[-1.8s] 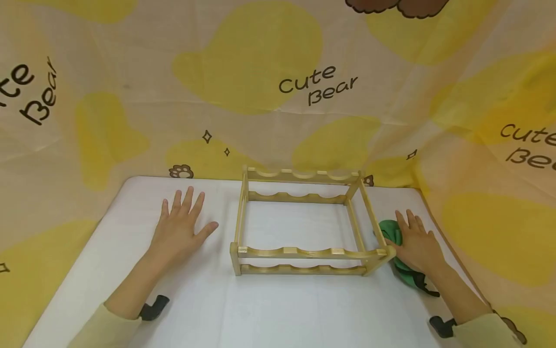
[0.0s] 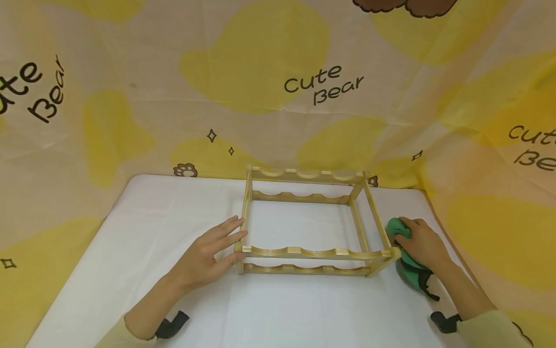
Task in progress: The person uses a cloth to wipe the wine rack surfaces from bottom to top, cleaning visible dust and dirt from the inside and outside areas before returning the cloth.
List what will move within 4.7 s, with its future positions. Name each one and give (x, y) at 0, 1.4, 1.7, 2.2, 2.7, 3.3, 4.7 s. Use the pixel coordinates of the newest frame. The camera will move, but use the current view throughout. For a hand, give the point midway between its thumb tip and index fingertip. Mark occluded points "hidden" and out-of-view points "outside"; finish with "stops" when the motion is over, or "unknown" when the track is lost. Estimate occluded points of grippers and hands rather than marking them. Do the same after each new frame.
green cloth with black trim: (408, 252) (429, 248) (427, 251) (414, 263) (395, 283) (377, 296) (350, 290)
right hand: (397, 228) (418, 220) (416, 225) (402, 243) (382, 270) (358, 287) (324, 286)

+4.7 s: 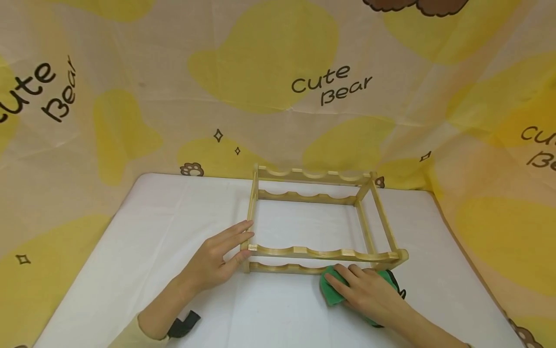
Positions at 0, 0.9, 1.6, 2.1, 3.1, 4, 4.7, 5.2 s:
green cloth with black trim: (356, 291) (312, 285) (290, 282) (312, 286) (360, 296) (397, 300) (414, 292) (415, 285)
right hand: (330, 287) (284, 278) (263, 274) (284, 278) (331, 286) (364, 292) (385, 291) (388, 285)

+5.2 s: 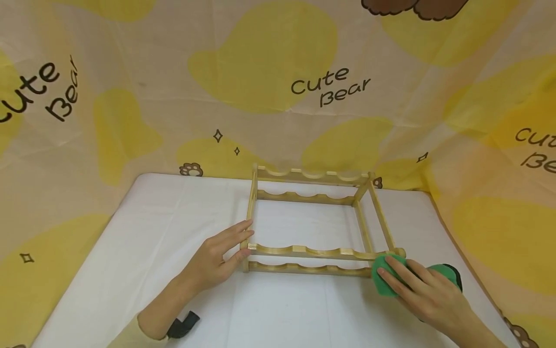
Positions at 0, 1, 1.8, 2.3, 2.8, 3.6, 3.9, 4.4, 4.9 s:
green cloth with black trim: (412, 282) (373, 272) (338, 270) (313, 267) (296, 268) (327, 272) (350, 272) (384, 277) (406, 277)
right hand: (385, 283) (346, 277) (311, 275) (285, 272) (266, 276) (298, 276) (324, 273) (357, 276) (375, 277)

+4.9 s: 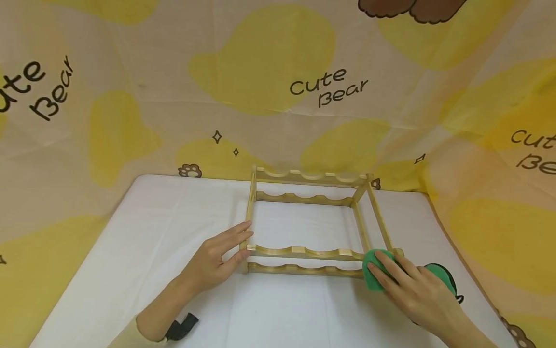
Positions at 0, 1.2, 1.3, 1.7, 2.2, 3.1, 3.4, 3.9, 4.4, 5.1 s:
wooden wine rack: (313, 224) (312, 223) (312, 224) (313, 227) (314, 234) (315, 240) stops
green cloth with black trim: (405, 276) (371, 205) (369, 201) (355, 194) (336, 195) (301, 211) (296, 215) (293, 218) (295, 217) (311, 219)
left hand: (247, 245) (247, 248) (246, 250) (244, 255) (243, 264) (246, 273) stops
right hand: (374, 277) (353, 197) (349, 194) (331, 190) (312, 193) (274, 217) (271, 221) (270, 220) (276, 221) (295, 222)

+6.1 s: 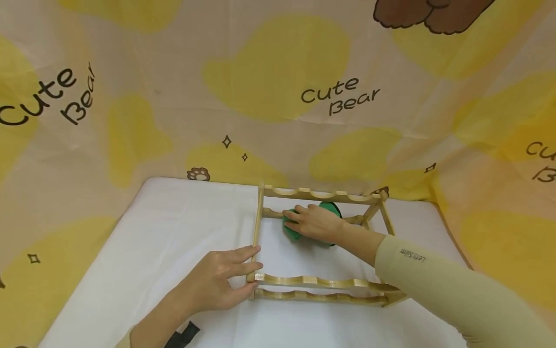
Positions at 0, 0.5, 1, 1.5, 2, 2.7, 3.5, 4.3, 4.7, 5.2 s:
green cloth with black trim: (312, 223) (294, 222) (301, 208) (319, 204) (340, 204) (346, 204) (319, 202) (301, 200) (324, 199) (346, 202)
right hand: (293, 225) (272, 222) (277, 211) (296, 207) (316, 210) (324, 211) (296, 207) (278, 204) (302, 201) (323, 204)

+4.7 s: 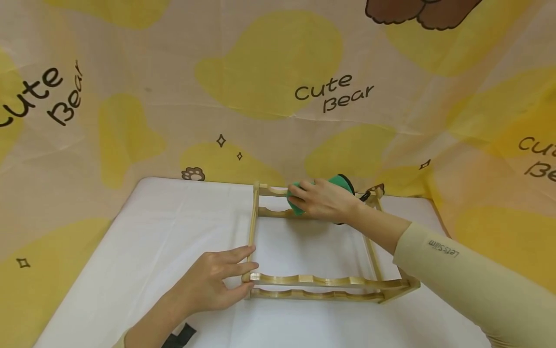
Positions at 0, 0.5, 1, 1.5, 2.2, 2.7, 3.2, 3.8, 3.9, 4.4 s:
green cloth with black trim: (320, 197) (342, 200) (352, 199) (377, 192) (419, 203) (439, 216) (440, 230) (441, 235) stops
left hand: (251, 277) (252, 277) (251, 278) (252, 277) (249, 271) (242, 262) (237, 249) (239, 233) stops
right hand: (297, 200) (318, 202) (328, 200) (352, 190) (406, 195) (422, 204) (428, 218) (428, 222) stops

